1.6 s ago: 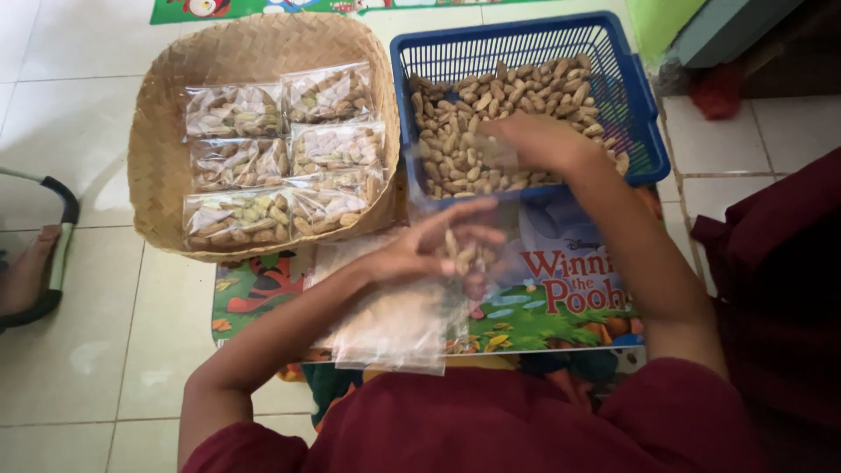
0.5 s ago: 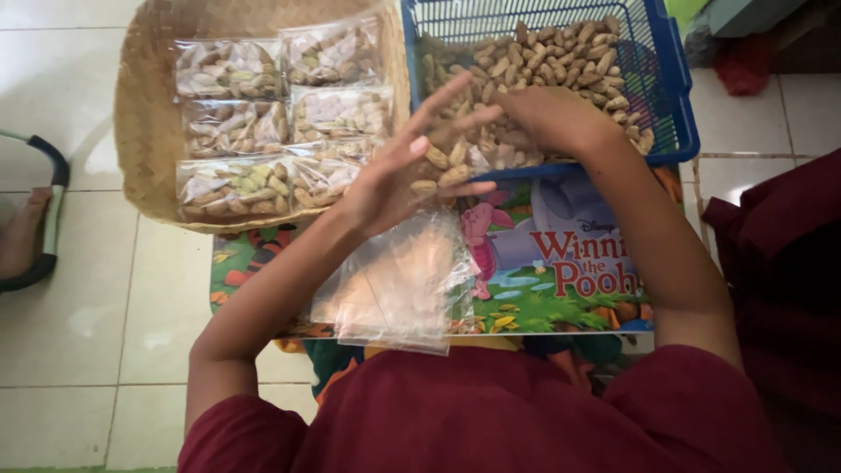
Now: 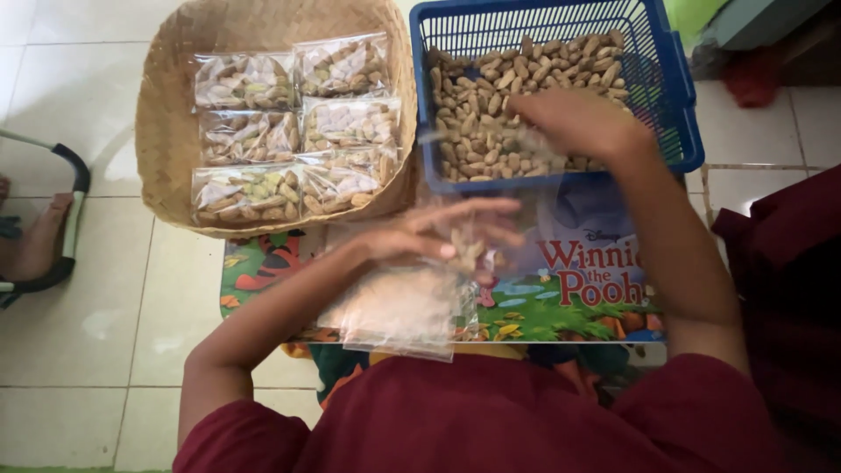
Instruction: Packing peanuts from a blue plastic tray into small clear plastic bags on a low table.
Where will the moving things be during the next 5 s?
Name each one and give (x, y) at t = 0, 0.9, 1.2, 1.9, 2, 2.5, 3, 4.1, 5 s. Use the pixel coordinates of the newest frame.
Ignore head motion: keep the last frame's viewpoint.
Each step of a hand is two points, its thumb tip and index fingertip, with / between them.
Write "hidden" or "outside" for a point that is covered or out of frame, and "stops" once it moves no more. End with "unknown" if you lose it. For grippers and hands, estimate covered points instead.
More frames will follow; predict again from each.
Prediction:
left hand: (454, 257)/(513, 203) (462, 259)/(514, 221) (461, 256)/(512, 218) (459, 253)/(509, 217) (457, 252)/(508, 216) (457, 252)/(507, 215) (457, 253)/(509, 217) (455, 265)/(508, 225) (453, 266)/(509, 227)
right hand: (529, 127)/(517, 115) (537, 156)/(527, 145) (534, 147)/(526, 135) (485, 168)/(471, 128) (475, 154)/(459, 114) (492, 132)/(479, 117) (476, 137)/(463, 114) (551, 95)/(544, 65) (563, 121)/(558, 113)

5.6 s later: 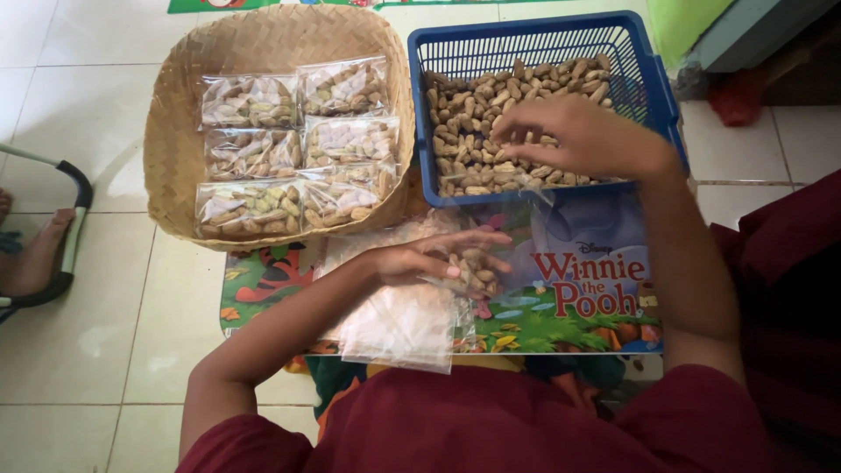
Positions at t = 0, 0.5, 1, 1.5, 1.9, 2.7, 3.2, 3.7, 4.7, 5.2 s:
right hand: (513, 159)/(501, 141) (529, 170)/(491, 161) (533, 170)/(491, 156) (517, 126)/(504, 93) (451, 125)/(441, 76) (492, 192)/(484, 164) (528, 161)/(526, 144) (502, 153)/(488, 129) (503, 148)/(489, 129) (522, 170)/(516, 158)

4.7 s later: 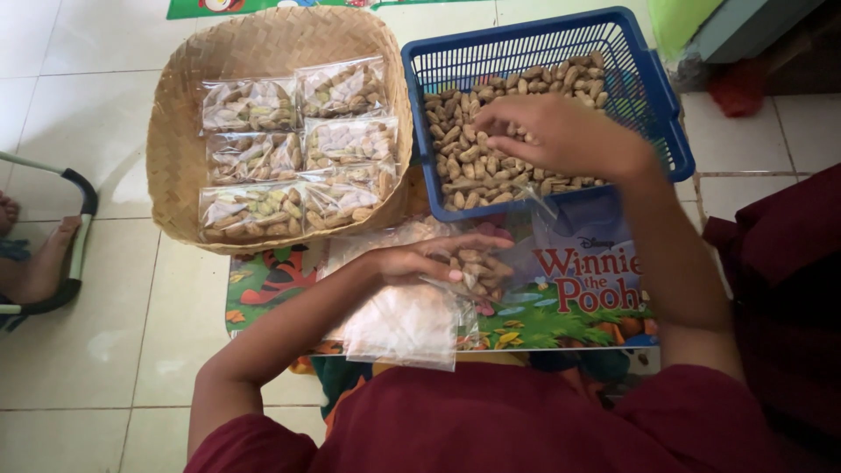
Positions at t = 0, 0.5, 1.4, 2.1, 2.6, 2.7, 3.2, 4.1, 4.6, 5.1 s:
right hand: (498, 149)/(483, 130) (519, 170)/(512, 157) (500, 156)/(486, 129) (534, 148)/(530, 136) (529, 185)/(506, 152) (520, 184)/(496, 155) (512, 176)/(500, 158) (506, 164)/(485, 149) (515, 172)/(507, 163) (512, 158)/(493, 137)

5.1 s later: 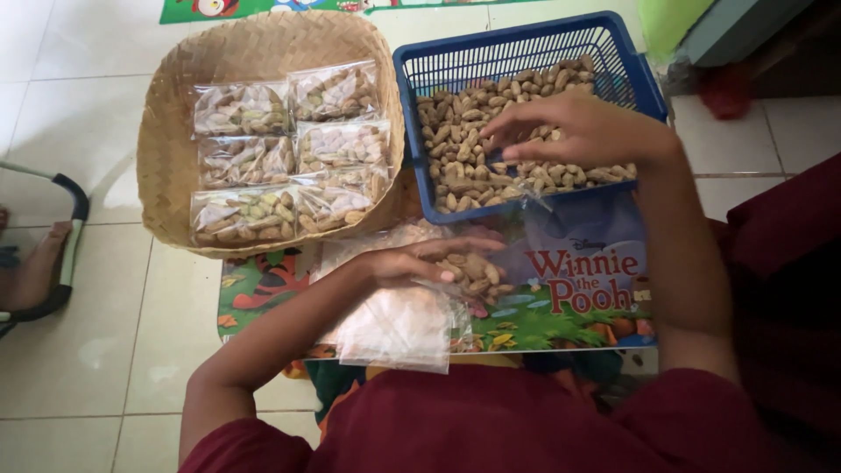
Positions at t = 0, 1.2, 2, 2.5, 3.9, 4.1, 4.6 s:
right hand: (512, 158)/(492, 136) (526, 140)/(510, 126) (561, 161)/(564, 142) (568, 175)/(533, 135) (529, 170)/(511, 159) (531, 142)/(520, 131) (523, 154)/(504, 140)

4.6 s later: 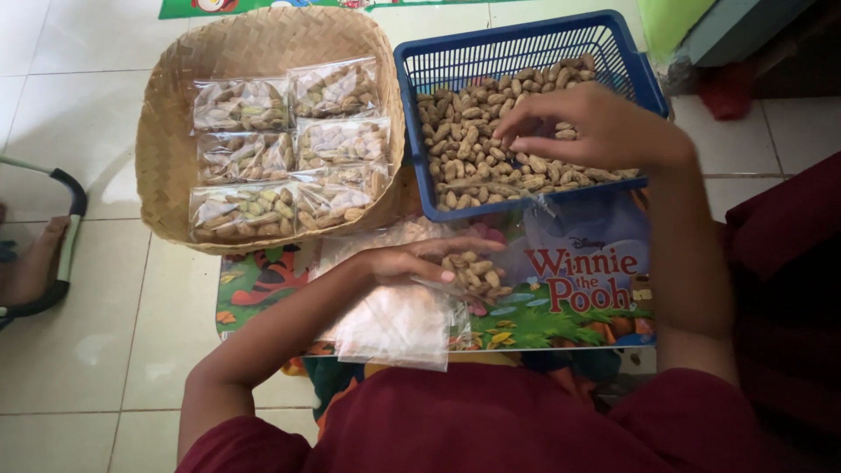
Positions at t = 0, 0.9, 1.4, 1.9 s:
right hand: (523, 154)/(504, 139) (528, 198)/(503, 171) (467, 199)/(455, 161) (467, 194)/(491, 185)

